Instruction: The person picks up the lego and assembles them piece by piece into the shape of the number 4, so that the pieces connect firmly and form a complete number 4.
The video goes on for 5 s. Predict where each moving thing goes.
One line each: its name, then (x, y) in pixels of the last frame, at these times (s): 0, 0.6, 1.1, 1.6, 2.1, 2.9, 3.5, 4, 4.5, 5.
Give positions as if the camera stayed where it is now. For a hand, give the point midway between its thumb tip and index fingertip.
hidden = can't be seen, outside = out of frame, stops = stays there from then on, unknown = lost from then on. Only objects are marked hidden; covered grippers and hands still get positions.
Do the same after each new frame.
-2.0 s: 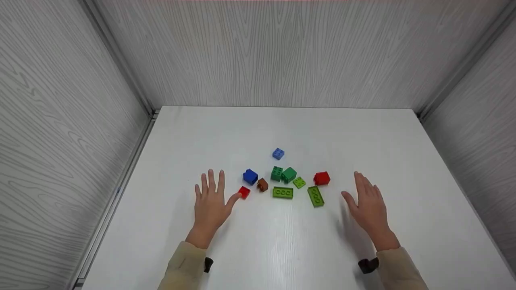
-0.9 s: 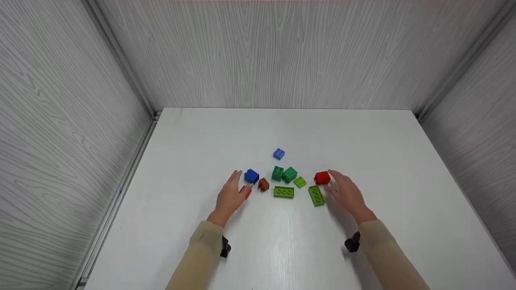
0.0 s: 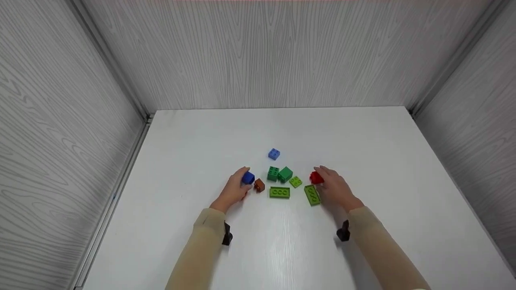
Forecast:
dark blue square lego brick: (248, 178) (247, 180) (248, 180) (246, 180) (244, 183) (247, 184) (250, 187) (254, 189) (265, 195) (274, 200)
tall red square lego brick: (316, 178) (321, 180) (328, 181) (330, 187) (331, 193) (332, 201) (320, 208) (305, 208) (292, 209) (284, 209)
left hand: (247, 172) (245, 174) (244, 176) (242, 176) (241, 178) (243, 180) (247, 182) (251, 185) (262, 189) (271, 195)
right hand: (314, 173) (318, 175) (321, 177) (326, 184) (325, 189) (326, 197) (314, 204) (299, 204) (286, 204) (278, 204)

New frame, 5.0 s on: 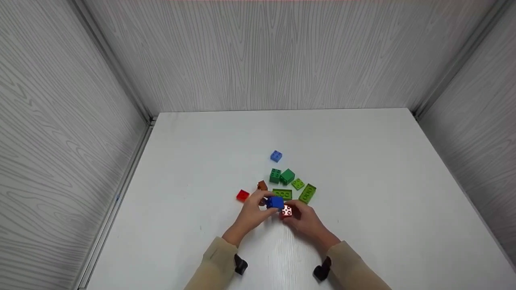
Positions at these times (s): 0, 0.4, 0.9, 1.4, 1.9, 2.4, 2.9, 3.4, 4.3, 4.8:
dark blue square lego brick: (276, 202) (278, 206) (280, 205) (284, 206) (285, 206) (286, 206) (285, 206) (286, 207) (286, 208) (290, 211)
left hand: (273, 197) (276, 200) (282, 200) (285, 200) (285, 201) (286, 202) (286, 202) (287, 203) (286, 204) (282, 195)

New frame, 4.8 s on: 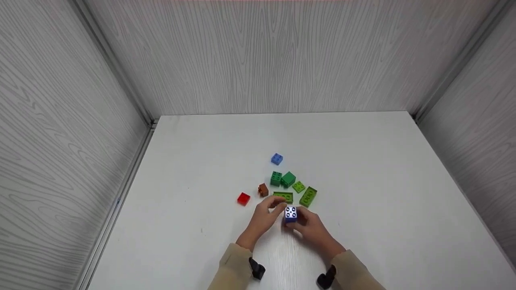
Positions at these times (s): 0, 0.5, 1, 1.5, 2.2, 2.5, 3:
long lime green lego piece: (284, 197) (284, 197) (286, 197) (285, 200) (281, 204) (277, 205) (276, 207)

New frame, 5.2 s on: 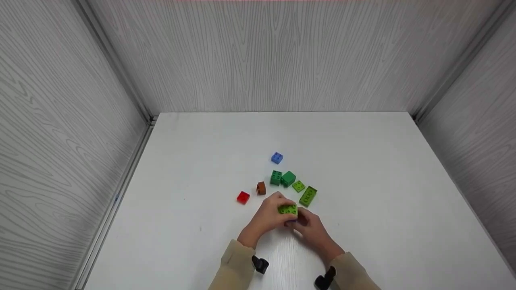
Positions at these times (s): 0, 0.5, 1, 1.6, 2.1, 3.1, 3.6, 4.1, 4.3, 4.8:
left hand: (292, 206) (293, 207) (293, 207) (292, 207) (291, 206) (294, 206) (294, 205) (295, 205) (296, 204) (285, 187)

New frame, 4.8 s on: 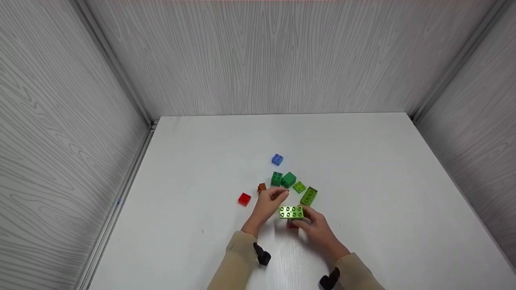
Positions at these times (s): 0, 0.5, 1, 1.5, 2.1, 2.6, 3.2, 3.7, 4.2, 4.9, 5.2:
long lime green lego piece: (309, 197) (309, 197) (309, 197) (309, 194) (306, 192) (294, 193) (278, 193) (273, 202) (279, 207) stops
left hand: (286, 188) (293, 191) (304, 196) (302, 194) (298, 189) (290, 185) (276, 184) (278, 195) (285, 203) stops

